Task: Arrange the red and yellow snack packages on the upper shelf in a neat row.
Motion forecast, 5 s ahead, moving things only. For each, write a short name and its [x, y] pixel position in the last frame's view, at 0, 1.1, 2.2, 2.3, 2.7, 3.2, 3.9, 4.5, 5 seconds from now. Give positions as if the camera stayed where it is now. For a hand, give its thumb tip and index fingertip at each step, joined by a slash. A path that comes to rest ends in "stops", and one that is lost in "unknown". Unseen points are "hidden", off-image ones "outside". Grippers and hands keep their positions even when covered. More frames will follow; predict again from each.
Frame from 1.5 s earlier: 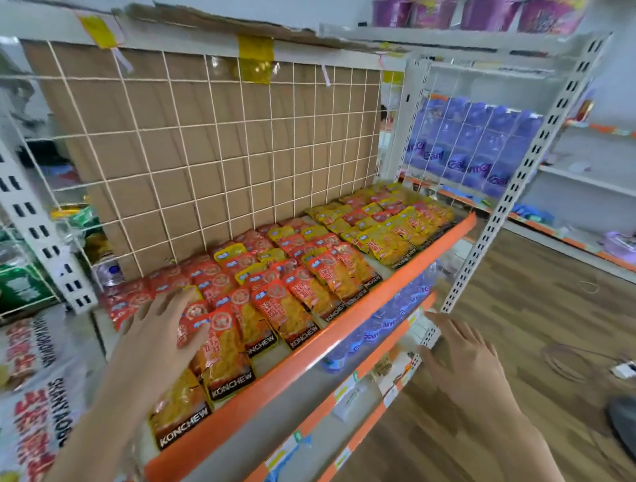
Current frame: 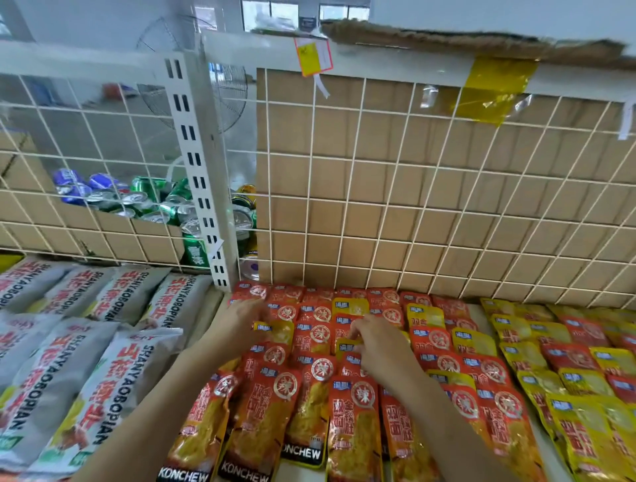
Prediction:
yellow KONCHEW snack packet: [273, 334] [267, 280] [380, 387] [433, 417] outside outside outside outside outside
yellow KONCHEW snack packet: [350, 350] [375, 292] outside outside outside outside outside outside outside
left hand: [272, 334]/[268, 321] [260, 251]/[261, 253] [388, 322]/[390, 313] [435, 345]/[434, 335] outside outside outside outside [635, 371]/[628, 364]
right hand: [350, 342]/[345, 329] [405, 263]/[402, 264] outside outside outside outside outside outside outside

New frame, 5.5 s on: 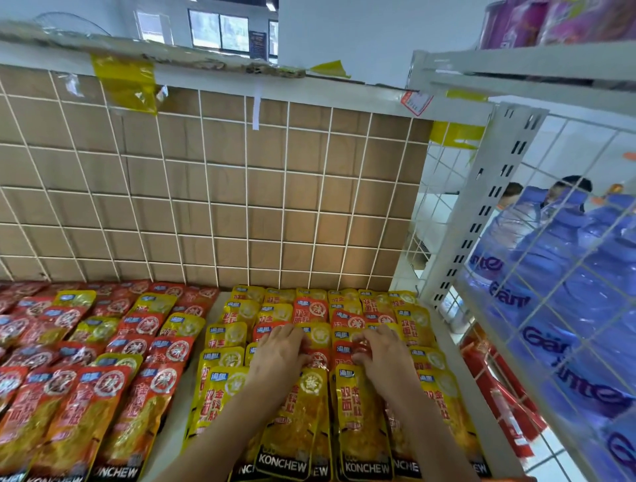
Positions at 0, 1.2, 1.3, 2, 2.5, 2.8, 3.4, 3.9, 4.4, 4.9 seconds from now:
red KONCHEW snack packet: [315, 360] [312, 330] [313, 325] [257, 353] outside outside outside outside outside outside
red KONCHEW snack packet: [346, 356] [349, 326] [351, 320] [386, 359] [388, 447] [344, 480] outside outside outside outside
left hand: [315, 348]/[310, 335] [306, 296]/[311, 300] [304, 285]/[309, 290] [247, 297]/[258, 302] [165, 406]/[174, 413] outside outside outside outside outside
right hand: [351, 346]/[349, 331] [363, 293]/[360, 294] [366, 286]/[365, 288] [403, 316]/[398, 313] [388, 376]/[384, 384] [336, 394]/[337, 407] [136, 412]/[110, 428] outside [22, 361]/outside [10, 339]/outside

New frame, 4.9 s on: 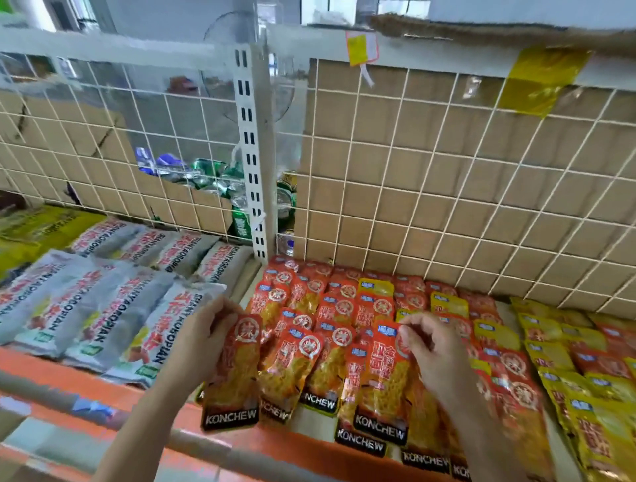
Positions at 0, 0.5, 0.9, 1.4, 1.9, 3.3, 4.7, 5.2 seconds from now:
red KONCHEW snack packet: [234, 373] [236, 360] [237, 363] [237, 376] [237, 376] hidden hidden hidden
red KONCHEW snack packet: [385, 382] [326, 385] [329, 387] [328, 380] [328, 380] [328, 380] [328, 380] hidden
yellow KONCHEW snack packet: [376, 289] [376, 289] [376, 289] [376, 289] [376, 289] [381, 259] [291, 349] [421, 420]
yellow KONCHEW snack packet: [411, 323] [411, 323] [411, 323] [411, 323] [411, 323] [426, 284] outside outside
left hand: [233, 314]/[244, 319] [258, 306]/[261, 308] [261, 313]/[261, 312] [306, 302]/[311, 290] [379, 289]/[378, 268] [373, 235]/[377, 234] [302, 299]/[307, 298] unknown
right hand: [398, 327]/[394, 329] [339, 331]/[335, 334] [339, 334]/[341, 326] [400, 334]/[406, 316] [413, 321]/[419, 300] [434, 256]/[437, 257] [538, 457]/[535, 460] outside

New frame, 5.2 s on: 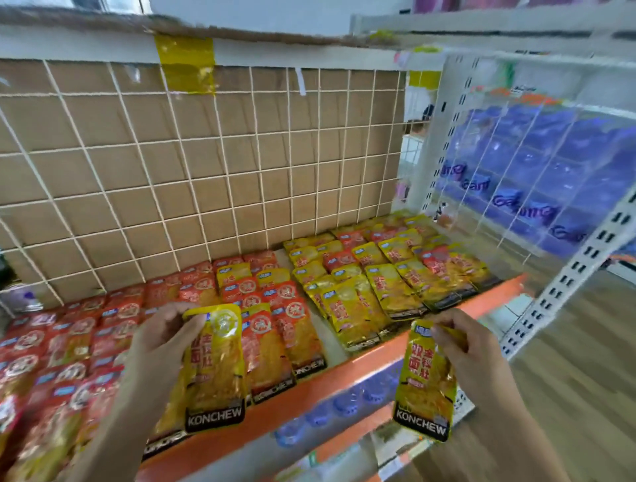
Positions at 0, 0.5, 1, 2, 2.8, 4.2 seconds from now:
yellow KONCHEW snack packet: [203, 384] [346, 356] [361, 306] [366, 297] stops
yellow KONCHEW snack packet: [428, 380] [544, 374] [505, 311] [423, 281] stops
red KONCHEW snack packet: hidden [339, 262] [339, 262] [339, 262] [339, 262] [336, 247]
red KONCHEW snack packet: [447, 272] [447, 272] [447, 272] [447, 272] [447, 272] [444, 243]
right hand: [429, 328]/[429, 333] [538, 327]/[544, 328] [504, 273]/[506, 274] [400, 249]/[397, 248] [429, 247]/[425, 244] [441, 219]/[439, 220]

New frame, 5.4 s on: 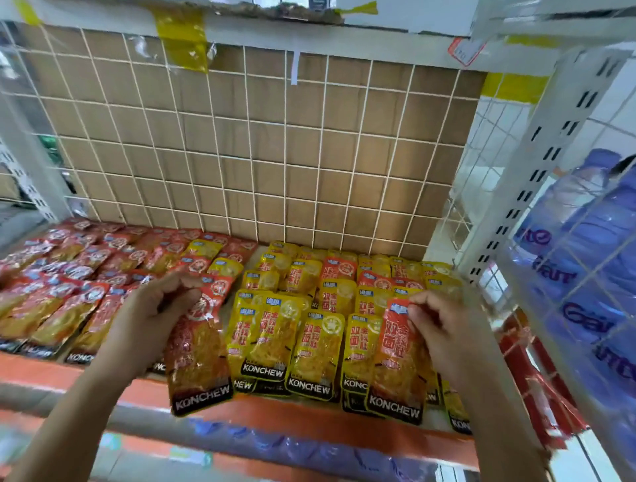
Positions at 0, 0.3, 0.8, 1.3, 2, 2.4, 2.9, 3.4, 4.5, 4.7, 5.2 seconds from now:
red KONCHEW snack packet: [197, 353] [100, 424] outside outside outside outside outside outside stops
red KONCHEW snack packet: [399, 361] [349, 372] [220, 359] [146, 361] [111, 321] [76, 313] [87, 325] [88, 319] stops
yellow KONCHEW snack packet: [171, 289] [171, 289] [171, 289] [171, 289] [171, 289] [171, 289] [171, 289] [171, 289] [171, 289] [171, 276] [164, 264]
left hand: [200, 292]/[211, 291] [124, 341]/[130, 336] outside outside [52, 276]/[47, 278] [42, 262]/[44, 266] [53, 269]/[64, 269] [74, 262]/[89, 253] [182, 283]/[175, 280] [178, 269]/[170, 268] [175, 248]/[169, 247]
right hand: [406, 308]/[403, 315] [346, 314]/[341, 323] [235, 303]/[223, 310] [179, 309]/[162, 314] [153, 280]/[137, 284] [114, 272]/[104, 276] [117, 283]/[125, 279] [161, 281]/[165, 273] [217, 265]/[231, 248] [218, 268]/[236, 251] [229, 246]/[237, 244]

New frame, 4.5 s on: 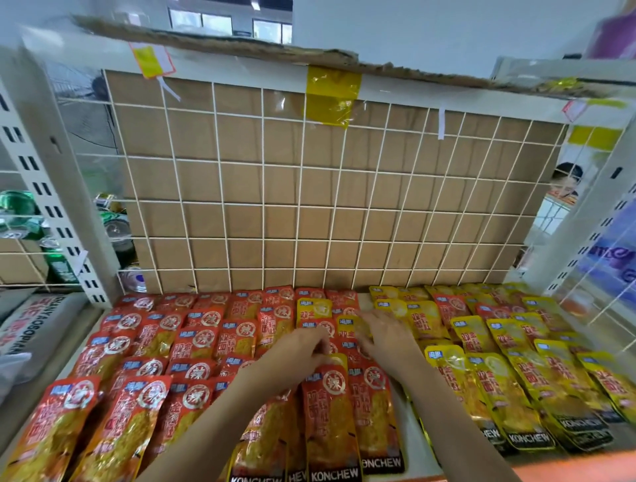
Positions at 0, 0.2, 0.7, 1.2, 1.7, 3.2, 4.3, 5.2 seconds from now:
yellow KONCHEW snack packet: [334, 361] [328, 349] [322, 337] [321, 328] [313, 348] [369, 435] [597, 380] [592, 395]
yellow KONCHEW snack packet: [350, 325] [349, 327] [353, 321] [362, 309] [403, 340] outside outside [619, 394]
left hand: [335, 354]/[328, 352] [326, 338]/[324, 339] [321, 316]/[322, 316] [309, 294]/[312, 295] [294, 302]/[300, 304] [367, 365]/[382, 370] [565, 328]/[574, 332] [568, 343]/[566, 336]
right hand: [354, 325]/[354, 303] [350, 328]/[354, 304] [361, 302]/[361, 297] [377, 283]/[376, 283] [426, 307]/[423, 306] [617, 455]/[618, 457] [634, 342]/[635, 344] [597, 346]/[590, 337]

